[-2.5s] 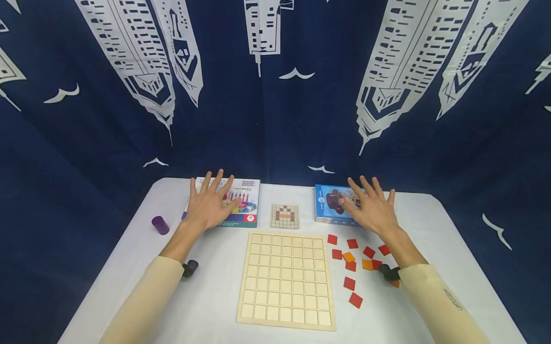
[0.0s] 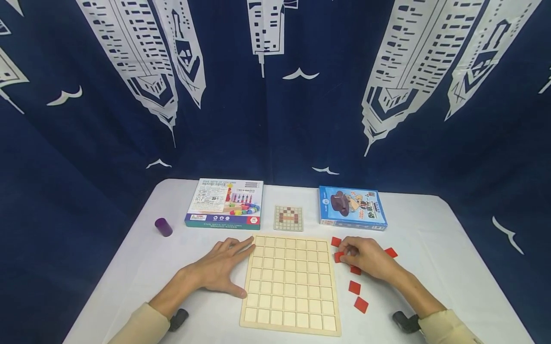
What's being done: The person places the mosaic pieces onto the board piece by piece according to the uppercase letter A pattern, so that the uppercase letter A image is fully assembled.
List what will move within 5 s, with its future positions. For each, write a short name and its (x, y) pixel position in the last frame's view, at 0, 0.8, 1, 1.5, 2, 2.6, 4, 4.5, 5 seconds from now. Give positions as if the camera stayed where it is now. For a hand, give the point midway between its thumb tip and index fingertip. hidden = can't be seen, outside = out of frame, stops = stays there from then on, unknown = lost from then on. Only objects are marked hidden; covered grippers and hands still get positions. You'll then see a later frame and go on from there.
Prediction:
red square mosaic tile: (338, 257) (336, 255) (335, 253) (325, 249) (312, 246) (295, 242) stops
right hand: (345, 257) (343, 253) (342, 252) (330, 247) (318, 245) (302, 240) (297, 243) (299, 242) (330, 248)

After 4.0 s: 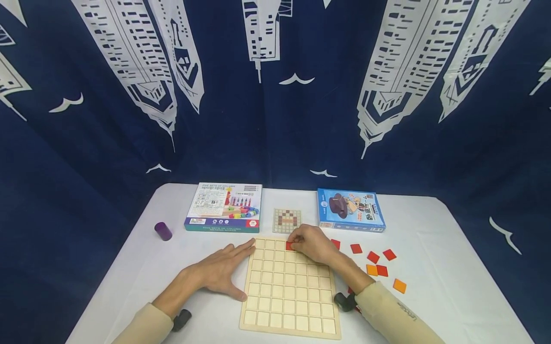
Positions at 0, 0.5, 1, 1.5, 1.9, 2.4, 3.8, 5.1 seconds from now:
red square mosaic tile: (356, 248) (356, 248) (356, 248) (356, 248) (355, 248) (356, 248) (343, 248) (297, 253)
right hand: (296, 245) (297, 244) (328, 250) (355, 249) (358, 249) (358, 250) (347, 246) (302, 250)

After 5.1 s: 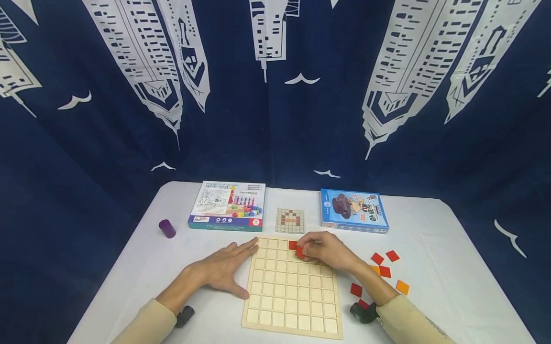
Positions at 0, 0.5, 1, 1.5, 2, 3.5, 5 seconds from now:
red square mosaic tile: (300, 252) (288, 251) (282, 253) stops
right hand: (306, 250) (295, 248) (288, 250) (289, 252) (288, 252) (289, 252) (385, 262)

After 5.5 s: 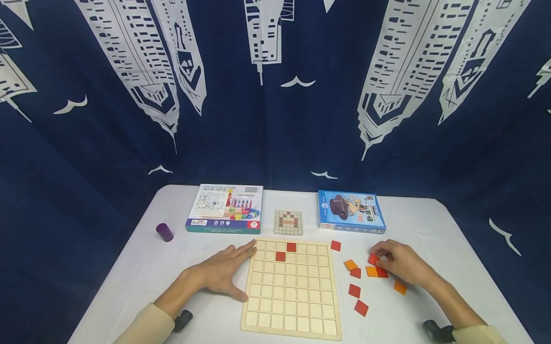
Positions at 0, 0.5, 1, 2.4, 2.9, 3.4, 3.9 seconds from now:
red square mosaic tile: (373, 259) (369, 261) (369, 261) (320, 251) (302, 256) stops
right hand: (378, 260) (374, 262) (375, 262) (326, 249) (308, 253) stops

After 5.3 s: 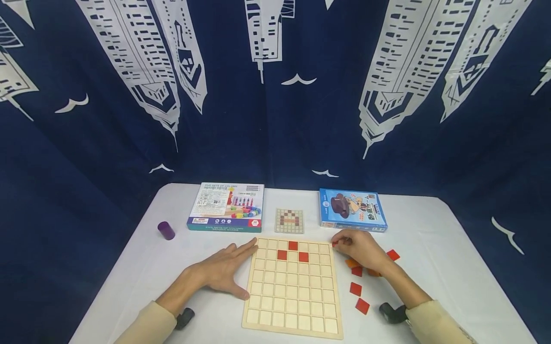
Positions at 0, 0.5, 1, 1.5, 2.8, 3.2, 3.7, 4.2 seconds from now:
red square mosaic tile: (336, 244) (337, 244) (337, 245) (335, 244) (269, 264) stops
right hand: (338, 246) (342, 246) (342, 246) (340, 244) (274, 262) stops

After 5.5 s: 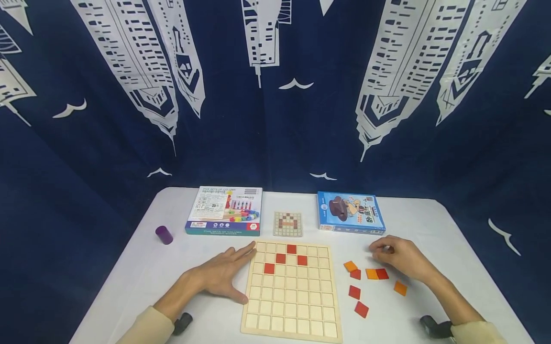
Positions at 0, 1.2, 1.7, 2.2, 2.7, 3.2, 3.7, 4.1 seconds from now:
red square mosaic tile: hidden (390, 255) (387, 254) (385, 255) (378, 253) (361, 253) (337, 255) (316, 258)
right hand: (377, 254) (393, 257) (390, 256) (388, 257) (381, 255) (363, 254) (341, 254) (319, 256)

